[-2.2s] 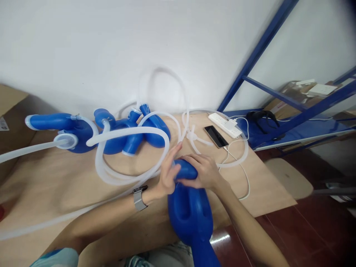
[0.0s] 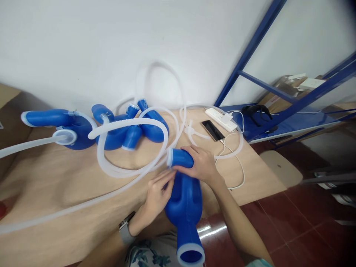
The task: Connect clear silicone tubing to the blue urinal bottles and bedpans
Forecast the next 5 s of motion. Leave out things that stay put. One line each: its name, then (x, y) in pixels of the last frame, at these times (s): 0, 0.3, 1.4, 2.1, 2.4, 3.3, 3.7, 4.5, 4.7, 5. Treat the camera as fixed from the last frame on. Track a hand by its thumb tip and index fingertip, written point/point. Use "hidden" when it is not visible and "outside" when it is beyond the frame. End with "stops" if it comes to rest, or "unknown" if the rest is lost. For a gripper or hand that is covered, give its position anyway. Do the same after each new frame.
blue urinal bottle with wide neck: (184, 202) (184, 201) (178, 205) (177, 190) (182, 170) (179, 171) stops
blue receiver cup with hook handle: (181, 159) (181, 158) (179, 156) (143, 153) (114, 160) (129, 198) (126, 171) (155, 181) (156, 176) (153, 175)
clear corrugated tube with white cap: (241, 144) (241, 144) (241, 144) (241, 144) (241, 144) (233, 135) (241, 141) (241, 193) (221, 186) (222, 201)
left hand: (172, 177)/(179, 171) (172, 176)/(178, 173) (166, 179)/(154, 157) (127, 157)/(121, 148) (96, 161)/(90, 152) (99, 209)/(100, 191) (98, 191)/(99, 171) (144, 194)/(142, 180) (144, 191)/(143, 176) (152, 216)/(132, 186)
right hand: (173, 165)/(180, 149) (173, 165)/(181, 149) (169, 165)/(178, 147) (184, 190)/(182, 169) (190, 164)/(195, 152) (199, 126)/(197, 122) (196, 161)/(196, 157) (183, 199)/(188, 171) (172, 204)/(172, 174) (149, 224)/(156, 182)

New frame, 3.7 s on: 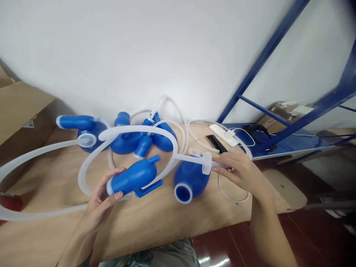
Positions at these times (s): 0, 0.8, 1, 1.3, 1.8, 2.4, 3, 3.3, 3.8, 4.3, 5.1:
blue receiver cup with hook handle: (135, 177) (160, 190) (162, 185) (159, 184) stops
clear corrugated tube with white cap: (248, 152) (251, 196) (233, 190) (235, 203) (240, 220) (258, 202) (260, 197) (261, 196) (261, 197) (264, 201) (264, 210)
left hand: (123, 188)/(121, 172) (156, 199)/(153, 185) (157, 195)/(157, 180) (167, 219)/(149, 187) (144, 210)/(126, 180) (162, 196)/(190, 188) (173, 199)/(194, 204) (175, 199)/(199, 205) (172, 186)/(199, 203) (181, 197)/(182, 181) (186, 180)/(188, 179)
right hand: (211, 167)/(208, 165) (199, 200)/(201, 177) (189, 205)/(185, 180) (167, 223)/(171, 186) (191, 204)/(187, 193) (187, 191)/(189, 166) (186, 190)/(189, 168) (186, 191)/(189, 169) (184, 189)/(190, 169) (184, 185)/(192, 169) (189, 176)/(193, 167)

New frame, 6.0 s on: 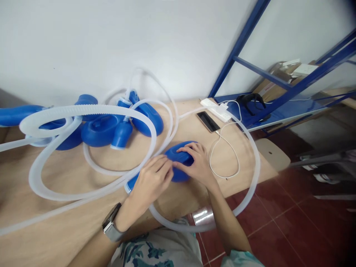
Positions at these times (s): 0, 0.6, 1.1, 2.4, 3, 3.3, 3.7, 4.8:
blue urinal bottle with wide neck: (180, 159) (181, 160) (181, 161) (187, 154) stops
blue receiver cup with hook handle: (135, 182) (135, 182) (135, 182) (120, 187) (119, 191) (118, 195) (127, 231) (127, 236)
clear corrugated tube with white cap: (251, 191) (256, 197) (254, 198) (240, 190) (259, 179) (278, 169) (260, 168) (207, 218)
left hand: (170, 166)/(174, 165) (170, 164)/(171, 169) (170, 165)/(172, 164) (118, 194)/(109, 181) (113, 199)/(106, 189) (111, 203)/(105, 191) (96, 240)/(109, 173) (100, 256)/(123, 199)
right hand: (172, 161)/(177, 152) (172, 161)/(176, 153) (172, 157)/(177, 154) (254, 153)/(257, 154) unknown

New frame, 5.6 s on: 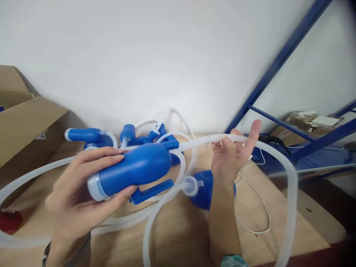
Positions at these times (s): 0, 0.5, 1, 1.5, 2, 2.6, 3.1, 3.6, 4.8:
blue receiver cup with hook handle: (135, 169) (145, 164) (164, 167) (173, 172) (186, 181) (156, 167) (152, 165) (155, 175) hidden
clear corrugated tube with white cap: (291, 215) (272, 206) (258, 213) (281, 239) outside (295, 264) outside outside (281, 208)
left hand: (132, 177)/(123, 159) (141, 173)/(137, 162) (161, 180)/(160, 153) (160, 181)/(171, 176) (173, 187)/(186, 186) (144, 172)/(155, 164) (140, 168)/(144, 160) (145, 178)/(149, 167) unknown
right hand: (221, 136)/(255, 118) (215, 132)/(240, 118) (210, 131)/(214, 124) (230, 133)/(231, 127) (268, 146)/(246, 145) (208, 139)/(203, 133) (225, 149)/(220, 135) (232, 151)/(215, 142) (202, 151)/(212, 166)

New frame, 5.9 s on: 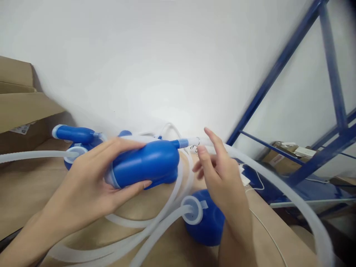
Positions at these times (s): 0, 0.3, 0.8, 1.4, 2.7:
blue receiver cup with hook handle: (147, 165) (148, 175) (147, 175) (145, 174) hidden
clear corrugated tube with white cap: (314, 221) (319, 243) (290, 258) (289, 240) (306, 257)
left hand: (147, 174)/(144, 146) (136, 182)/(153, 160) unknown
right hand: (200, 146)/(205, 127) (200, 168)/(194, 150) (177, 163)/(182, 174) (175, 157)/(178, 165) (173, 167)/(170, 151)

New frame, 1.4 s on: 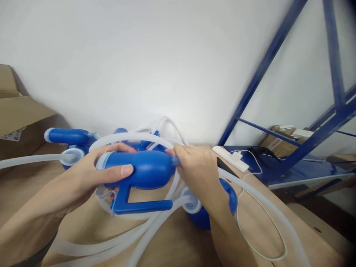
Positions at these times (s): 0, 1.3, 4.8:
blue urinal bottle with wide neck: (205, 211) (205, 211) (213, 219)
clear corrugated tube with white cap: (284, 220) (299, 234) hidden
right hand: (171, 150)/(175, 158) (168, 160)/(164, 144) (227, 200)/(223, 188)

